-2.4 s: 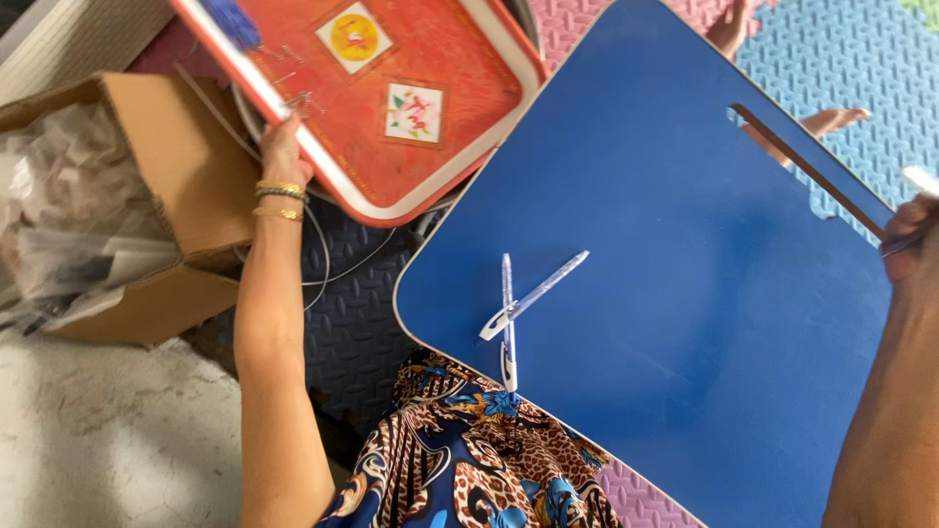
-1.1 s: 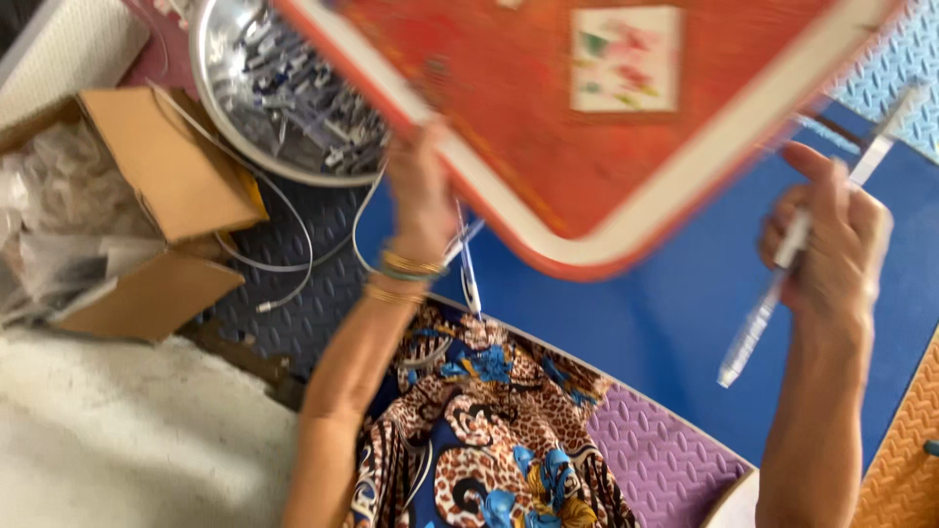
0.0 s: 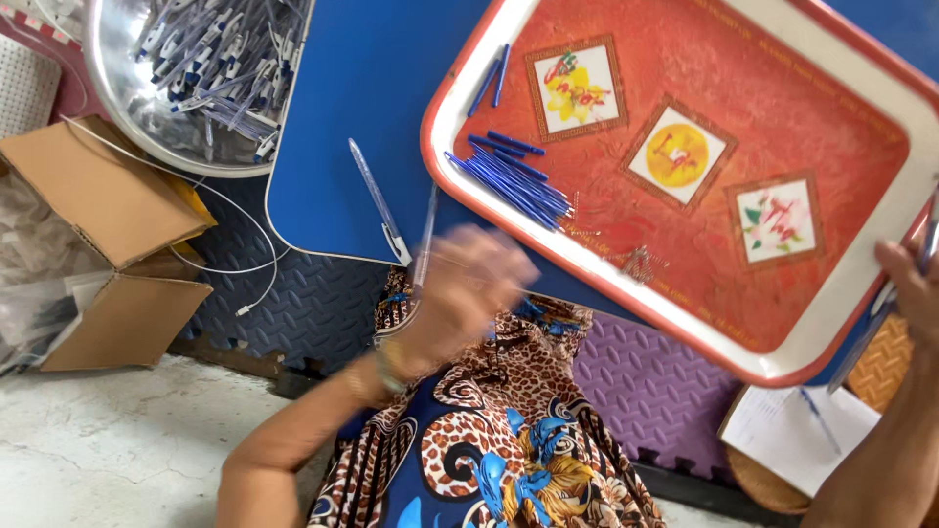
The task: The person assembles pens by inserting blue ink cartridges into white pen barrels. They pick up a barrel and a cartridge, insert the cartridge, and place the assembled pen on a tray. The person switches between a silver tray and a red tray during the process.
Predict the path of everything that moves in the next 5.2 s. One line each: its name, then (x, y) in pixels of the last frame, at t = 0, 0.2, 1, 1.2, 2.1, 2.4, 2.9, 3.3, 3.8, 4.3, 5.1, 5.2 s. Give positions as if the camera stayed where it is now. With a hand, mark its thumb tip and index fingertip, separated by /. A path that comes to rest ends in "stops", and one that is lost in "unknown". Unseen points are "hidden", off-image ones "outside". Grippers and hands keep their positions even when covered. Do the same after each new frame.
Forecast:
red tray with white rim: (682, 154) (695, 157) (715, 157) (714, 155) (717, 154) (702, 152) (712, 152) stops
blue and white click pen: (930, 242) (926, 245) (905, 263) (893, 265) (926, 327) (905, 329) (911, 324) stops
blue and white click pen: (863, 337) (883, 316) (803, 363) (789, 364) (820, 404) (797, 405) stops
blue and white click pen: (380, 202) (379, 192) (359, 195) stops
bunch of blue ink cartridges: (511, 186) (511, 186) (570, 199) (573, 168) (697, 83) (790, 133) (837, 128) (806, 132) (800, 154) (775, 230) (808, 232) (806, 240)
bunch of short dark blue pen plungers: (499, 114) (499, 114) (499, 114) (514, 97) (696, 53) (826, 105) (937, 165) stops
left hand: (516, 278)/(529, 268) (426, 217)/(436, 189) (580, 225)/(583, 203) (567, 176)/(578, 164) (686, 91)/(699, 81) (833, 160)/(857, 147) (746, 63)/(749, 10) (812, 164)/(853, 125) (810, 161)/(844, 152) (739, 86)/(762, 74) (817, 247)/(828, 222) (815, 271)/(817, 246)
right hand: (875, 243)/(879, 210) (899, 218)/(892, 203) (847, 262)/(853, 249) (838, 265)/(843, 251) (881, 320)/(880, 312) (863, 322)/(867, 317) stops

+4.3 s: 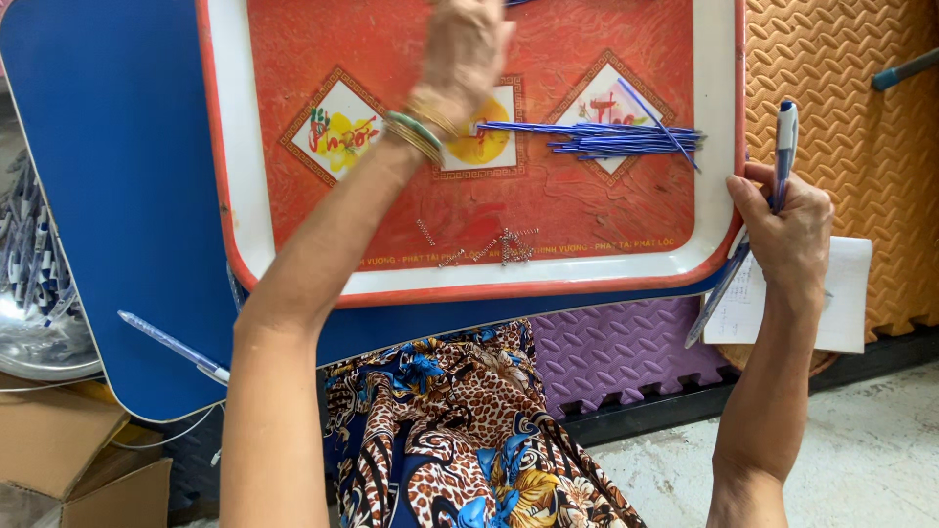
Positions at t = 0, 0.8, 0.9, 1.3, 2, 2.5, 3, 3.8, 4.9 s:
blue and white click pen: (782, 164) (782, 163) (783, 161) (780, 167) (637, 200) (762, 95) (626, 108) (535, 245) (505, 324)
blue and white click pen: (719, 290) (719, 292) (719, 290) (713, 292) (712, 302) (664, 246) (496, 240) (414, 267) (418, 273)
bunch of blue ink cartridges: (616, 139) (629, 135) (623, 149) (620, 165) stops
left hand: (500, 25)/(509, 5) (647, 143)/(645, 113) (653, 170)/(645, 143) unknown
right hand: (736, 182)/(737, 172) (737, 181)/(737, 175) (736, 180)/(738, 175) (735, 184)/(736, 175) (652, 214)/(657, 196) (684, 119)/(702, 141) (617, 106)/(552, 134) (444, 250)/(479, 243) (434, 283)/(453, 295)

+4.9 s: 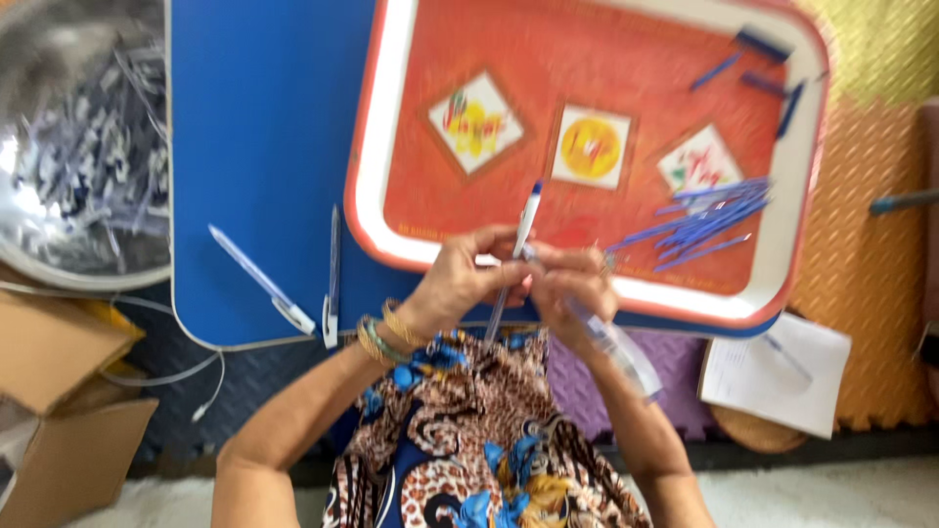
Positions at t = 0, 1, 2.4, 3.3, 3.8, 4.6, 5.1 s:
blue and white click pen: (591, 323) (627, 190) (607, 299) (819, 202) (601, 259) (598, 277) (624, 180)
blue and white click pen: (515, 260) (513, 259) (517, 283) (330, 181) (470, 253) (477, 259) (476, 261)
left hand: (534, 265)/(534, 229) (527, 271)/(540, 240) (516, 286)/(540, 296) (343, 181)/(339, 155) (473, 257)/(494, 223) (488, 265)/(497, 220) (484, 250)/(502, 226)
right hand: (529, 272)/(546, 287) (574, 199)/(568, 220) (573, 248)/(584, 263) (845, 182)/(812, 191) (502, 242)/(526, 240) (505, 246)/(526, 251) (562, 194)/(544, 194)

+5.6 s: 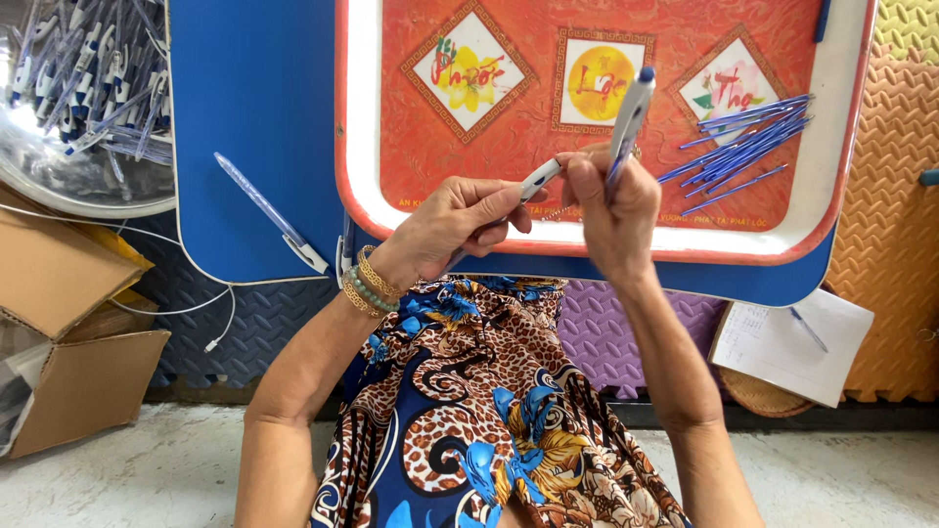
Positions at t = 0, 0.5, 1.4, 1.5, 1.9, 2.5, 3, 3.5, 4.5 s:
blue and white click pen: (624, 139) (702, 194) (701, 203) (683, 195) (647, 171) (652, 172) (716, 156) (584, 218) (808, 96)
blue and white click pen: (506, 210) (505, 204) (418, 71) (449, 110) (492, 158) (504, 167) (507, 179) (507, 219) (480, 163)
left hand: (516, 190)/(540, 188) (510, 167)/(540, 186) (390, 7)/(438, 42) (430, 57)/(476, 83) (486, 107)/(549, 119) (509, 123)/(542, 139) (526, 145)/(538, 181) (529, 191)/(514, 245) (514, 172)/(513, 158)
right hand: (575, 155)/(562, 177) (643, 169)/(607, 198) (639, 159)/(603, 201) (585, 166)/(594, 161) (544, 149)/(557, 147) (542, 151)/(554, 146) (620, 129)/(590, 138) (575, 188)/(575, 198) (766, 104)/(734, 135)

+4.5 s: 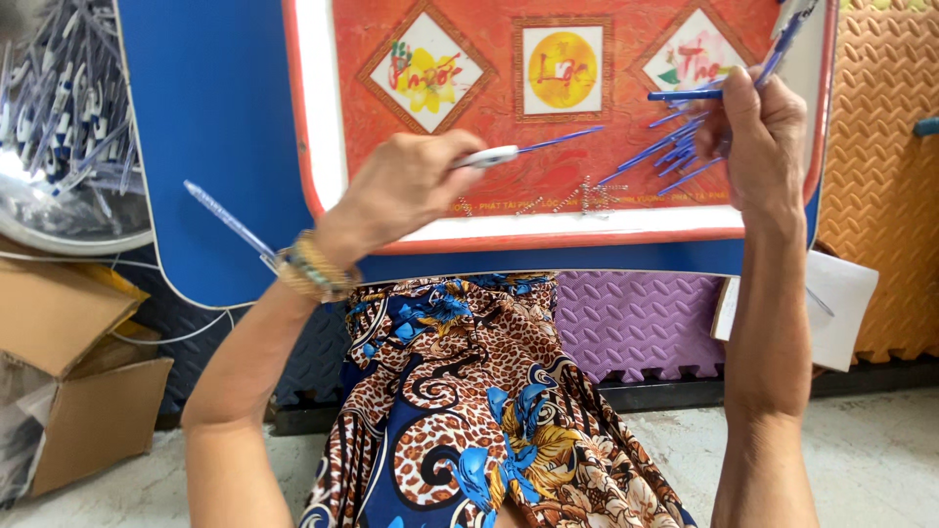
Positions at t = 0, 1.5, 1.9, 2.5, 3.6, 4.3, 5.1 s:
blue and white click pen: (770, 62) hidden hidden (600, 199) (555, 69) (576, 15) (700, 28)
blue and white click pen: (448, 166) (434, 197) (406, 193) (433, 213) hidden (468, 159) (377, 33)
pile of small metal springs: (590, 195) (590, 195) (590, 195) (590, 195) (535, 97) outside outside
short dark blue pen plunger: (687, 95) hidden hidden hidden hidden hidden outside
single blue ink cartridge: (558, 141) (641, 155) (641, 155) hidden hidden hidden hidden
left hand: (482, 171)/(481, 157) (469, 188)/(449, 226) (443, 182)/(437, 225) (468, 190)/(451, 225) (528, 107)/(510, 102) (520, 182)/(495, 174) (400, 45)/outside

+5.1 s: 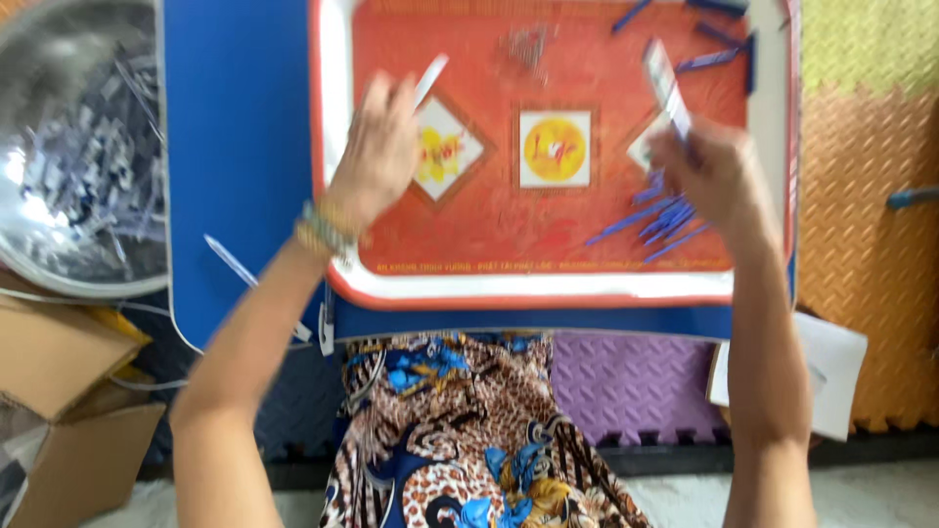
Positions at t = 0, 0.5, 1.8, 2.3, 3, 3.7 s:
blue and white click pen: (678, 117) (690, 171) (555, 277) (582, 276) (571, 281) (628, 220)
blue and white click pen: (399, 114) (448, 255) (398, 298) stops
blue and white click pen: (326, 311) hidden (378, 327) (422, 308) (423, 308) (454, 282)
left hand: (417, 121)/(417, 78) (479, 254)/(485, 238) (404, 320)/(423, 268) (450, 309)/(465, 254) (457, 305)/(469, 253) (469, 286)/(484, 247)
right hand: (654, 145)/(662, 166) (697, 165)/(645, 201) (479, 284)/(490, 268) (483, 282)/(494, 265) (484, 274)/(497, 270) (542, 228)/(522, 215)

